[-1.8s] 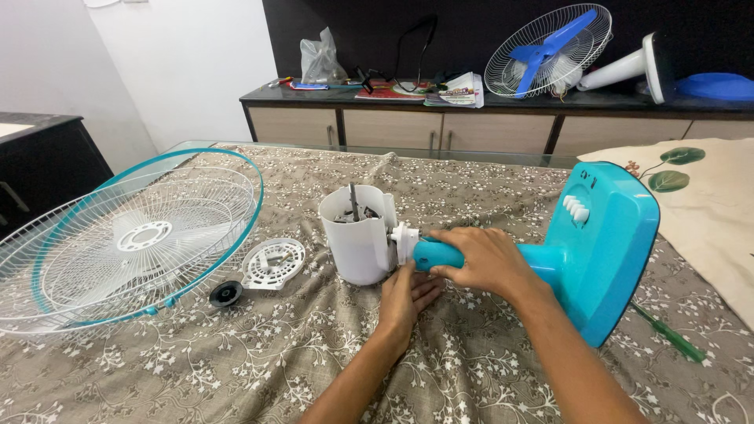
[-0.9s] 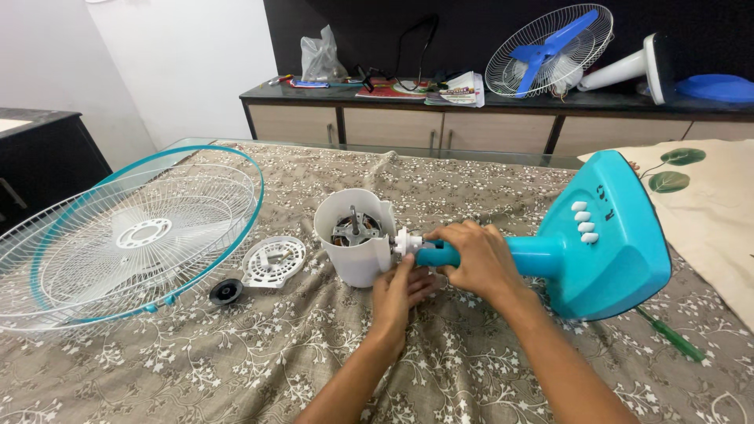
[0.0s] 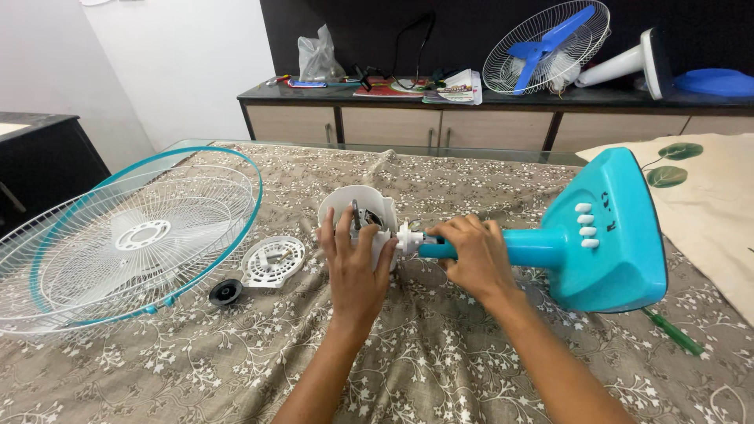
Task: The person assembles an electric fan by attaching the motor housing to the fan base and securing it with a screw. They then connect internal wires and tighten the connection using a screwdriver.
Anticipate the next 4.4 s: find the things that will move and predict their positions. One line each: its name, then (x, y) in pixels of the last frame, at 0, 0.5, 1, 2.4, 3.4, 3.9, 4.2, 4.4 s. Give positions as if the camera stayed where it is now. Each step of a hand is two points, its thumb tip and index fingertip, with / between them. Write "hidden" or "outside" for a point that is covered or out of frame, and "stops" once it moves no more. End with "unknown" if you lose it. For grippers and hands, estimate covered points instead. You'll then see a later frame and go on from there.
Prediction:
teal fan base with stand: (568, 247) (573, 258) (588, 258) (600, 261) (597, 256) stops
white fan motor housing: (358, 220) (360, 223) (372, 225) (391, 245) (395, 263) stops
left hand: (396, 241)/(378, 231) (395, 247)/(381, 238) (410, 266)/(390, 252) (412, 309)/(397, 239) (436, 237)/(442, 227) (433, 238)/(437, 231) stops
right hand: (445, 262)/(430, 233) (451, 247)/(433, 230) (467, 248)/(452, 234) (479, 258)/(474, 231) (478, 258)/(471, 236) stops

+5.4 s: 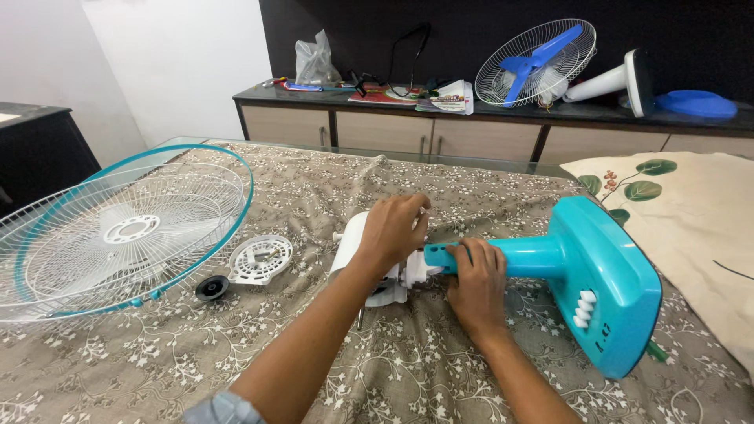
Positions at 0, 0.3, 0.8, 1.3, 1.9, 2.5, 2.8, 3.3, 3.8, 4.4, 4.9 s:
teal fan base with stand: (565, 264) (564, 264) (565, 267) (568, 246) (562, 239) (559, 235) (561, 235) (561, 234) (560, 235) (572, 234) (568, 234)
left hand: (421, 213)/(424, 207) (428, 273)/(430, 270) (420, 268)/(435, 277) (408, 250)/(431, 243) (404, 248)/(430, 239) (399, 251)/(431, 237) (399, 250)/(432, 239) (402, 248)/(432, 238) stops
right hand: (460, 275)/(451, 247) (448, 281)/(450, 253) (490, 262)/(492, 271) (496, 246)/(498, 238) (498, 240)/(498, 234) (502, 241)/(496, 241) (501, 242)/(497, 241) (500, 240)/(496, 242) (496, 243)/(493, 244) (510, 241)/(505, 240) (507, 242)/(502, 240)

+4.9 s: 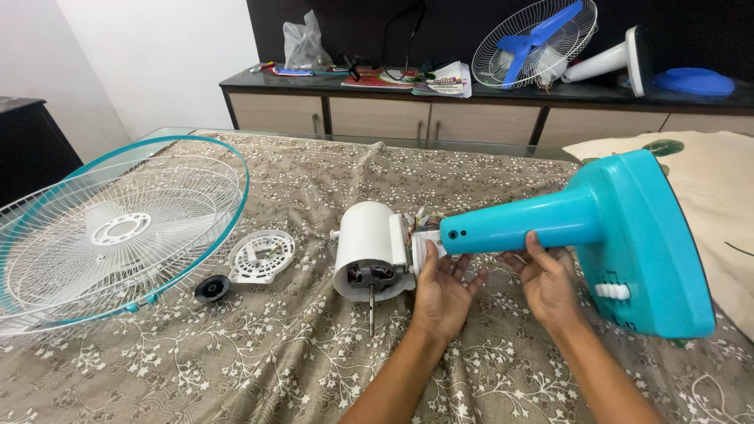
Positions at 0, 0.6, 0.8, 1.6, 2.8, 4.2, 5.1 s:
teal fan base with stand: (602, 224) (601, 224) (601, 223) (591, 228) (588, 228) (575, 231) (575, 228)
left hand: (425, 241)/(453, 237) (422, 243)/(452, 235) (422, 243)/(452, 236) (422, 245)/(454, 239) (420, 250)/(450, 241) (429, 253)/(459, 255) (472, 247)/(468, 259)
right hand: (533, 233)/(527, 231) (531, 234)/(527, 235) (531, 233)/(526, 235) (519, 239)/(513, 238) (519, 240)/(513, 237) (513, 237)/(514, 237) (481, 268)/(486, 277)

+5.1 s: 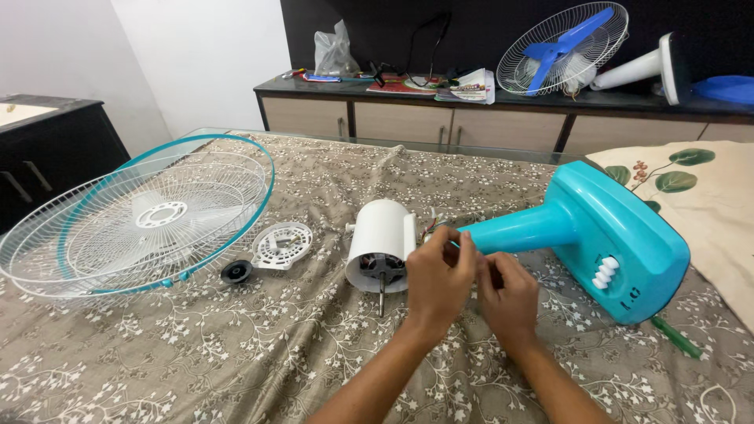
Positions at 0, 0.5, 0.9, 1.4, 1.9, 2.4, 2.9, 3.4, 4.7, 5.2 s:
white wing-knob screw: (284, 239) hidden hidden hidden (341, 206) (482, 250) (471, 226) (450, 228) (458, 224) (454, 222)
left hand: (467, 236)/(464, 248) (290, 240)/(286, 232) (275, 245)/(266, 235) (271, 233)/(264, 226) (334, 222)/(336, 201) (470, 256)/(476, 246) (473, 266)/(463, 265) (457, 261)/(462, 255) (461, 268)/(457, 259) (462, 268)/(461, 259)
right hand: (477, 258)/(483, 267) (460, 262)/(464, 261) (458, 265)/(464, 264) (459, 265)/(464, 264) (455, 267)/(461, 261) (478, 260)/(485, 241) (474, 232)/(471, 218) (472, 234)/(441, 221) (458, 236)/(458, 221) (457, 226)/(460, 220)

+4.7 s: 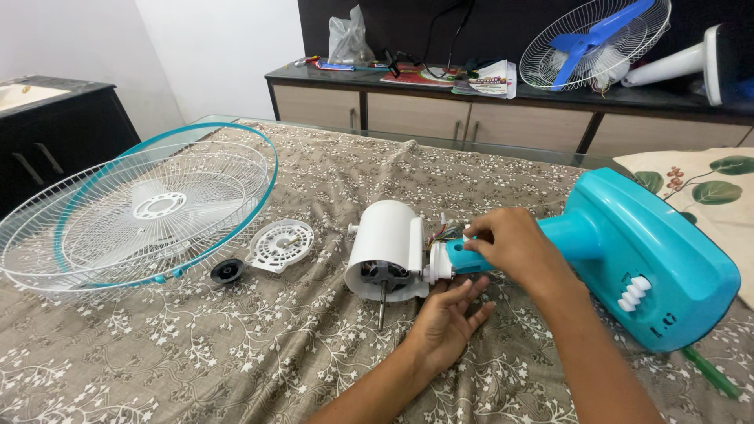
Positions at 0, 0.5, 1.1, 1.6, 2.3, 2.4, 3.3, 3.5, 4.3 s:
right hand: (468, 247)/(468, 230) (466, 236)/(471, 229) (478, 243)/(469, 233) (484, 244)/(472, 229) (471, 249)/(456, 218) (472, 246)/(460, 216) (469, 243)/(462, 222) (466, 243)/(447, 232) (467, 239)/(467, 225)

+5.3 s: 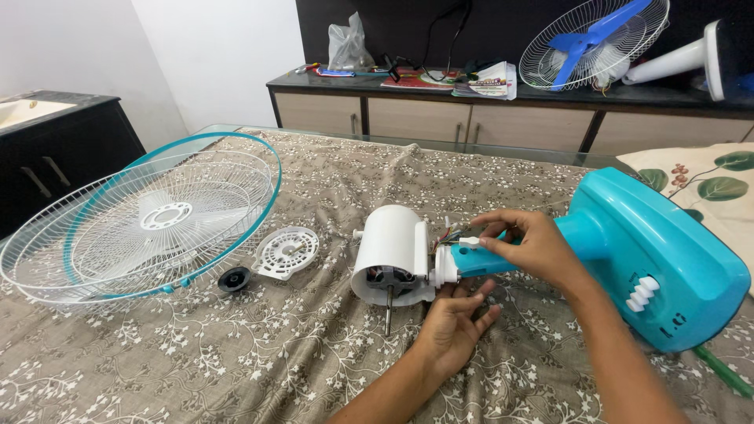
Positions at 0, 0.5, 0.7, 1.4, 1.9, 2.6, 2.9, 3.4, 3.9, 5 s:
right hand: (484, 245)/(473, 224) (478, 237)/(461, 225) (469, 241)/(452, 230) (481, 239)/(473, 223) (479, 244)/(469, 225) (479, 252)/(464, 229) (474, 253)/(467, 228) (468, 251)/(462, 220) (475, 258)/(449, 233) (465, 257)/(467, 208)

